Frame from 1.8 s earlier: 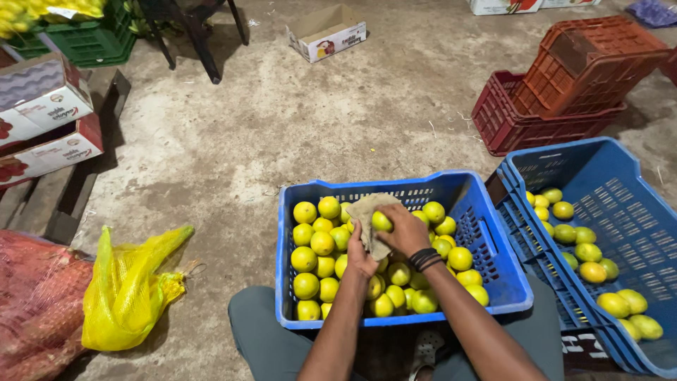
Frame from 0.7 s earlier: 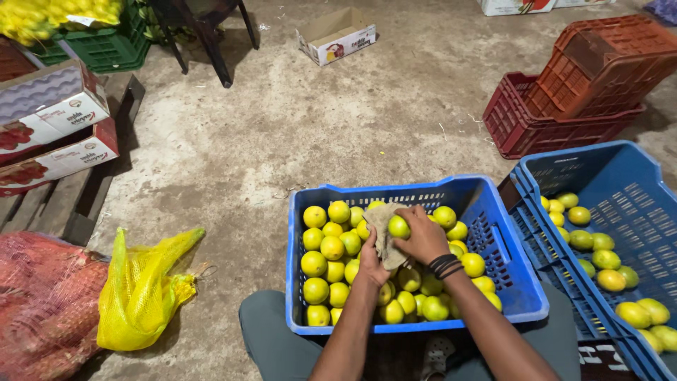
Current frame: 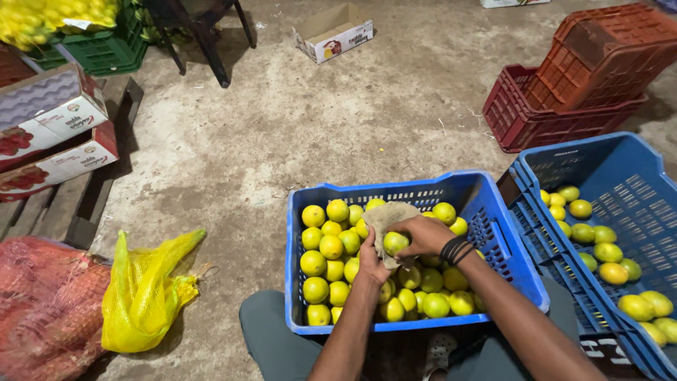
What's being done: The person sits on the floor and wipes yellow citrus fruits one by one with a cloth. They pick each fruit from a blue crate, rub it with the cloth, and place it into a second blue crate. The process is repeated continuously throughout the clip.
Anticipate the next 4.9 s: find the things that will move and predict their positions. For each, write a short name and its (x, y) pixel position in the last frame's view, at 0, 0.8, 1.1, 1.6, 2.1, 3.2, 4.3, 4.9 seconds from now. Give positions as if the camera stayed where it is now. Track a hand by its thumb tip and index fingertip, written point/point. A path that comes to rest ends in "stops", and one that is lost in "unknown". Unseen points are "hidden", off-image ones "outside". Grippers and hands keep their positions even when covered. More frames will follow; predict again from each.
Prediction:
green citrus fruit: (396, 243) (392, 242) (393, 228) (392, 243) (390, 243) (393, 223) (391, 238) (389, 232)
right hand: (401, 258)/(390, 232) (393, 255)/(383, 227) (394, 244)/(389, 219) (396, 258)/(383, 231) (391, 261)/(386, 229) (391, 240)/(392, 210) (392, 256)/(388, 226) (402, 246)/(388, 223)

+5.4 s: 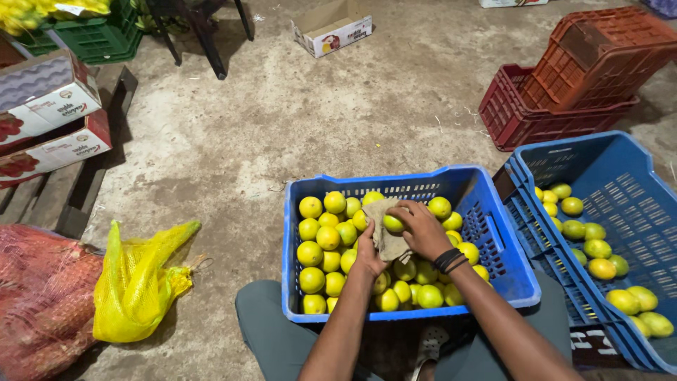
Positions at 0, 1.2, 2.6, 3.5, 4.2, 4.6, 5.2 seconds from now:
green citrus fruit: (395, 221) (399, 229) (391, 235) (391, 236) (392, 234) (389, 249) hidden
left hand: (372, 219)/(394, 214) (374, 220)/(395, 216) (370, 223)/(390, 218) (372, 225)/(392, 220) (375, 224)/(396, 223) (371, 224)/(390, 220) (354, 217)/(376, 207)
right hand: (404, 235)/(390, 211) (400, 244)/(407, 218) (386, 249)/(389, 226) (386, 243)/(387, 222) (388, 247)/(387, 221) (392, 263)/(382, 237) (475, 227)/(499, 206)

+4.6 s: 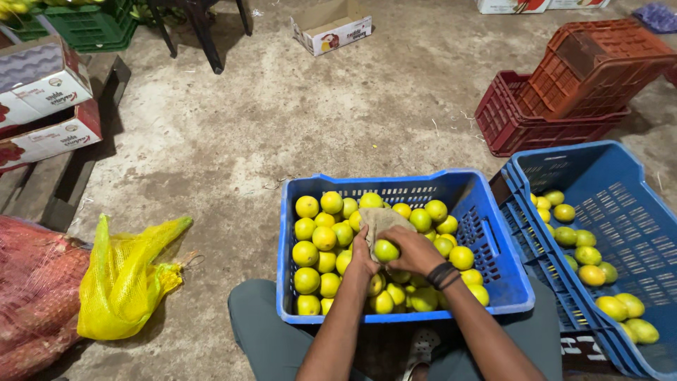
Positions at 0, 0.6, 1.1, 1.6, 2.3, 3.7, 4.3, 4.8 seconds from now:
beige wiping cloth: (379, 224) (383, 217) (359, 203) (370, 205) (381, 206) (371, 197) (369, 195) (363, 196)
yellow citrus fruit: hidden hidden hidden (414, 247) (384, 229) (375, 215) (379, 212) (372, 212)
left hand: (367, 224)/(387, 220) (351, 216)/(373, 207) (330, 202)/(345, 190) (337, 200)/(359, 189) (360, 211)/(383, 208) (348, 205)/(367, 194) (342, 206)/(365, 194) (339, 206)/(361, 191)
right hand: (389, 264)/(380, 237) (472, 230)/(496, 209) (396, 290)/(393, 258) (407, 260)/(412, 238) (385, 235)/(388, 215) (374, 229)/(377, 204) (373, 221)/(383, 195) (381, 216)/(382, 191)

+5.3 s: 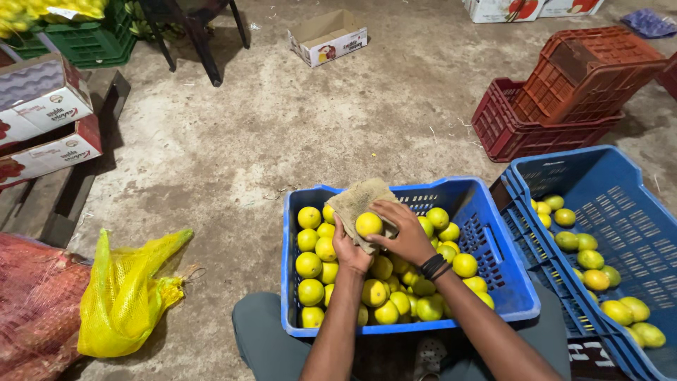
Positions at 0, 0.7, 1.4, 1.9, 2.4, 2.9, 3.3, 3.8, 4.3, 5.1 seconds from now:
beige wiping cloth: (360, 205) (365, 209) (365, 208) (365, 209) (368, 208) (368, 209) (366, 210) (369, 215) (368, 217) (374, 214)
yellow citrus fruit: (368, 224) (374, 226) (366, 232) (366, 235) (368, 232) (371, 232) (378, 222) (387, 221) (387, 222) (384, 235)
left hand: (334, 216)/(354, 201) (339, 216)/(357, 201) (332, 217)/(356, 202) (337, 216)/(357, 203) (339, 216)/(361, 202) (344, 216)/(364, 204) (347, 216)/(369, 205) (348, 215)/(371, 207) (349, 215)/(374, 207) (350, 215)/(376, 209)
right hand: (369, 239)/(372, 209) (370, 237)/(371, 212) (368, 231)/(369, 219) (366, 247)/(368, 223) (371, 245)/(372, 220) (368, 242)/(373, 219) (377, 241)/(377, 208) (378, 234)/(385, 207) (380, 233)/(387, 210) (377, 246)/(379, 221)

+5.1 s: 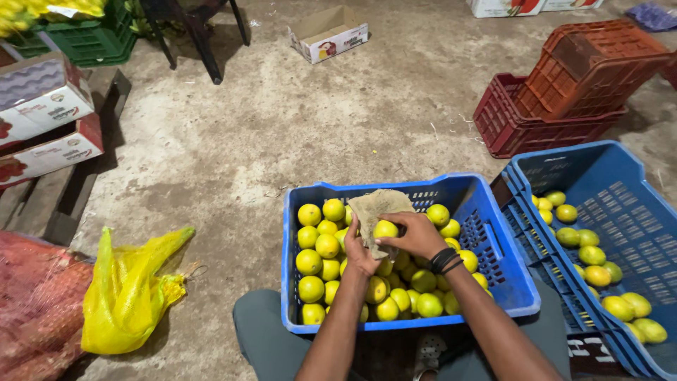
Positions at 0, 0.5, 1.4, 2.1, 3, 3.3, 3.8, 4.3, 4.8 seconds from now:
beige wiping cloth: (376, 211) (376, 213) (372, 211) (373, 209) (370, 210) (372, 209) (379, 213) (384, 214) (396, 222)
yellow citrus fruit: (386, 232) (388, 236) (390, 233) (384, 236) (389, 230) (391, 229) (404, 236) (413, 236) (486, 212)
left hand: (352, 212)/(378, 206) (356, 214)/(382, 208) (353, 214)/(373, 205) (347, 213)/(370, 203) (351, 212)/(368, 205) (347, 212)/(366, 203) (358, 213)/(380, 208) (367, 213)/(385, 210) (369, 216)/(386, 210)
right hand: (379, 243)/(381, 217) (385, 240)/(387, 218) (381, 237)/(380, 211) (378, 231)/(375, 216) (380, 242)/(379, 215) (378, 240)/(381, 217) (387, 248)/(379, 226) (391, 251)/(387, 218) (456, 216)/(482, 201)

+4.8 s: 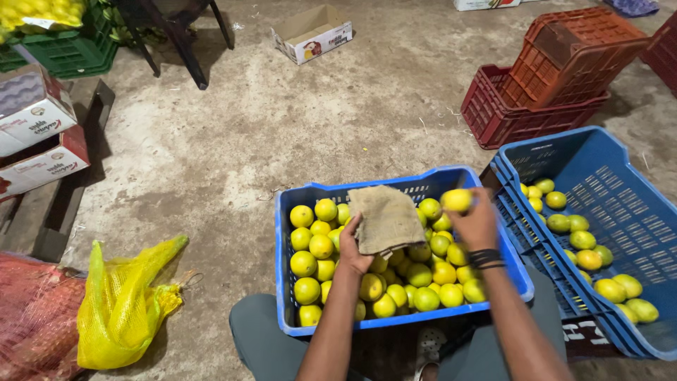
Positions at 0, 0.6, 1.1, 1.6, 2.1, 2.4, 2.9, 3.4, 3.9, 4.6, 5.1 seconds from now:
beige wiping cloth: (385, 218) (351, 210) (353, 212) (356, 214) (357, 207) (367, 203) (363, 205) (356, 205) (358, 211) (366, 209) (373, 219)
yellow citrus fruit: (456, 201) (559, 204) stops
yellow-green citrus fruit: hidden hidden hidden (416, 253) (375, 211) (364, 228) (371, 222) (367, 220) (375, 212) (380, 217) (392, 208)
left hand: (358, 214)/(375, 207) (327, 217)/(337, 201) (329, 219)/(340, 204) (331, 218)/(343, 202) (346, 215)/(358, 203) (341, 212)/(365, 205) (343, 214)/(362, 203) (335, 216)/(354, 202) (340, 215)/(359, 201) (349, 214)/(366, 203) (368, 219)/(377, 213)
right hand: (444, 209)/(469, 193) (400, 278)/(404, 250) (415, 289)/(406, 267) (413, 259)/(413, 240) (366, 226)/(376, 194) (362, 234)/(364, 210) (371, 230)/(373, 208) (363, 238)/(373, 206) (370, 229)/(380, 196) (372, 231)/(375, 203) (390, 226)/(386, 199)

